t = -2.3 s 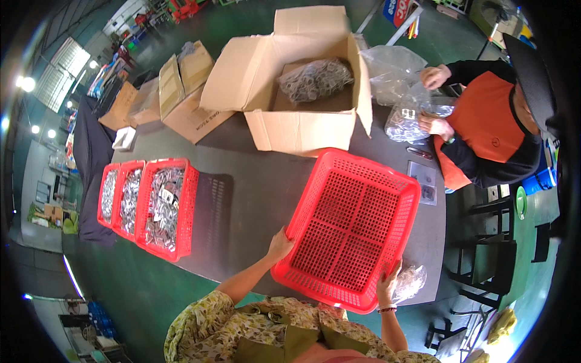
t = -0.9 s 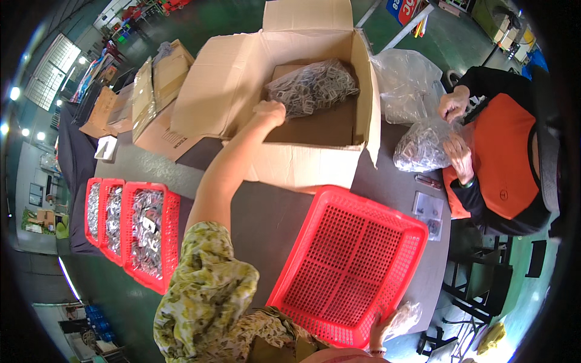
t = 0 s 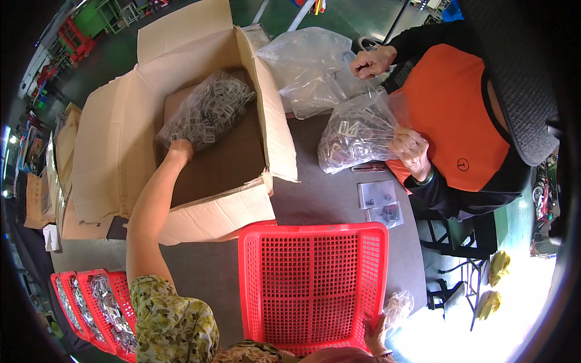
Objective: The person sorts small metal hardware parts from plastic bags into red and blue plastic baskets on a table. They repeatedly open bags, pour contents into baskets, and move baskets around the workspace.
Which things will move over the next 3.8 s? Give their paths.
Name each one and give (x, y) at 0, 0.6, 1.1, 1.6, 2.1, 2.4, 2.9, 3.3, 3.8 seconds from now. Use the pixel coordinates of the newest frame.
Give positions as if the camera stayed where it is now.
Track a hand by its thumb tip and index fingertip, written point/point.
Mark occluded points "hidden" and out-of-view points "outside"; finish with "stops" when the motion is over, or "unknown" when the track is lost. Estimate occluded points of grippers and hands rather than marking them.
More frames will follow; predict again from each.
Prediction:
large red plastic basket: (311, 287) (310, 292) (311, 299) stops
clear plastic bag of metal buckles: (207, 111) (160, 128) (65, 233) hidden outside outside (201, 351) (200, 357) outside
left hand: (186, 152)/(187, 151) (128, 106)/(130, 105) unknown
right hand: (366, 323)/(380, 312) (367, 318)/(383, 307) (363, 304)/(378, 291) (311, 354)/(291, 329) (193, 320)/(185, 311) (199, 330)/(199, 324) (200, 334)/(205, 331) (207, 336)/(203, 325) (211, 334)/(208, 332)

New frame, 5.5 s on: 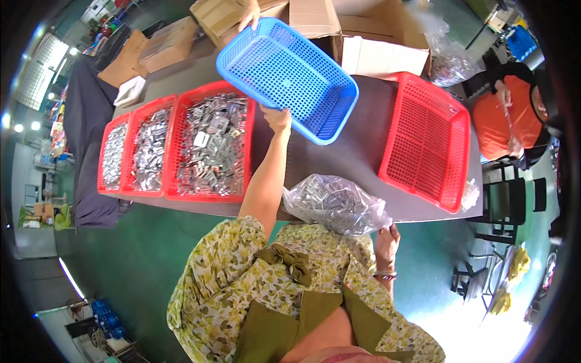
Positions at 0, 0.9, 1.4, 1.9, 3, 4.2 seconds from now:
clear plastic bag of metal buckles: (336, 205) (364, 210) (365, 210) (369, 210) (371, 208) (376, 201)
blue plastic basket: (288, 80) (306, 118) (293, 129) (298, 140) (299, 135) (299, 135)
left hand: (285, 106)/(259, 105) (268, 124)/(257, 111) (313, 177)/(313, 159) (301, 197)/(307, 190) (323, 215)/(322, 214) (324, 195)/(324, 202)
right hand: (382, 224)/(383, 217) (405, 230)/(407, 223) (418, 224)/(418, 214) (413, 225)/(415, 216) (416, 214)/(415, 212) (341, 208)/(341, 204)

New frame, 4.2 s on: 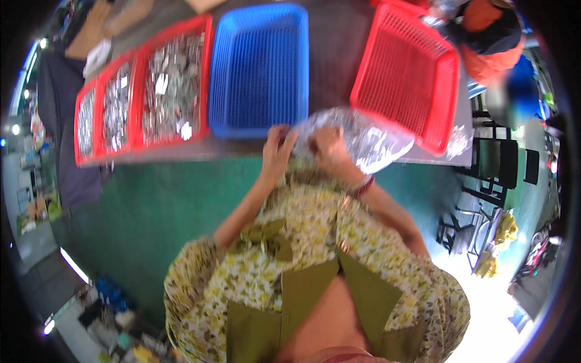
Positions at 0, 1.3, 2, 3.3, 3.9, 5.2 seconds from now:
clear plastic bag of metal buckles: (356, 141) (355, 146) (356, 144) (361, 154) (352, 149) (346, 145)
left hand: (292, 133)/(293, 141) (319, 131)/(317, 128) (287, 140)/(288, 138) (391, 143)/(401, 149) (365, 141)/(371, 140) (358, 128)/(366, 132)
right hand: (314, 148)/(314, 144) (328, 135)/(331, 136) (331, 177)/(332, 176) (392, 150)/(388, 146) (384, 139)/(388, 140) (369, 138)/(373, 137)

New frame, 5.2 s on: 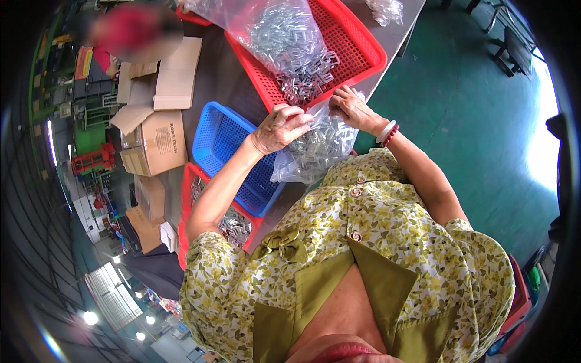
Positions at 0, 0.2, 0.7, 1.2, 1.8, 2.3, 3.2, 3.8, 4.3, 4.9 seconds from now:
left hand: (303, 132)/(309, 127) (299, 137)/(303, 132) (340, 135)/(325, 136) (316, 143)/(314, 140) (299, 140)/(293, 145) (303, 154)/(305, 147) (315, 152)/(311, 156) (309, 155)/(305, 157) (308, 171)/(300, 164) (296, 155)/(302, 156)
right hand: (332, 114)/(333, 109) (339, 106)/(339, 103) (350, 111)/(351, 107) (345, 101)/(345, 97) (324, 140)/(314, 131) (338, 139)/(325, 138) (355, 138)/(348, 131) (333, 156)/(328, 154) (339, 156)/(334, 156) (325, 157)/(315, 152)

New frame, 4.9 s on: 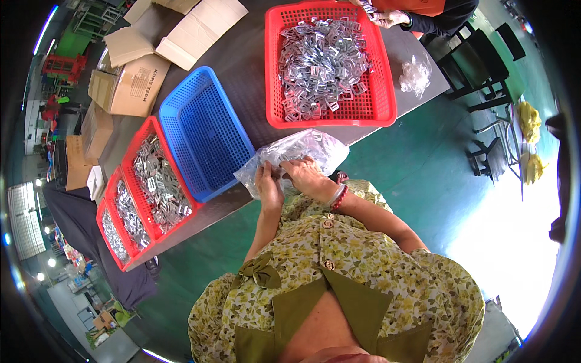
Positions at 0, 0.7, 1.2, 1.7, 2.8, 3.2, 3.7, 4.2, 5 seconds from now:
left hand: (265, 161)/(270, 165) (266, 151)/(264, 158) (267, 154)/(267, 156) (266, 172)/(265, 170) (264, 163)/(264, 160) (263, 173)/(260, 168) (251, 190)/(246, 186) (269, 186)/(282, 163) (265, 181)/(276, 180)
right hand: (292, 175)/(285, 167) (297, 175)/(291, 176) (300, 175)/(298, 174) (288, 182)/(283, 163) (284, 187)/(294, 176) (286, 184)/(293, 173) (303, 177)/(301, 176) (298, 177)/(301, 172) (293, 151)/(294, 150)

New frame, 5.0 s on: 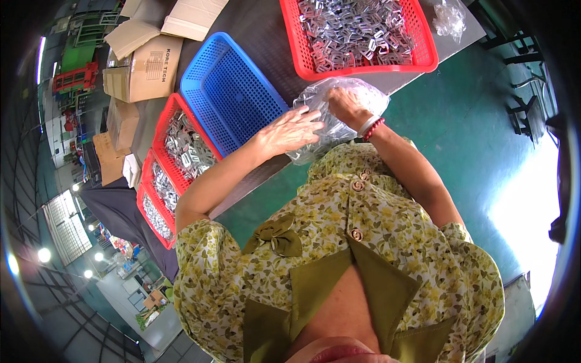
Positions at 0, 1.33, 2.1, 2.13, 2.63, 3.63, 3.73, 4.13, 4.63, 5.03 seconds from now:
clear plastic bag of metal buckles: (334, 116) (325, 120) (327, 121) (327, 120) (319, 122) (313, 125) (317, 127) (322, 128) (325, 114) (283, 130)
strip of clear tape: hidden (290, 121) hidden hidden hidden (237, 110) (231, 115) (211, 161) (157, 230) (211, 138)
left hand: (303, 139)/(315, 136) (264, 76)/(254, 70) (330, 102)/(330, 94) (329, 101)/(328, 94) (332, 84)/(329, 74) (207, 108)/(205, 111) (198, 121)/(195, 123) (167, 185)/(170, 185) (148, 274)/(149, 268) (143, 148)/(134, 127)
right hand: (330, 104)/(331, 103) (349, 155)/(359, 151) (346, 151)/(339, 130) (344, 146)/(340, 121) (356, 104)/(352, 98) (362, 112)/(360, 111) (374, 101)/(373, 101) (389, 86)/(393, 86) (380, 69)/(382, 70) (306, 144)/(281, 83)

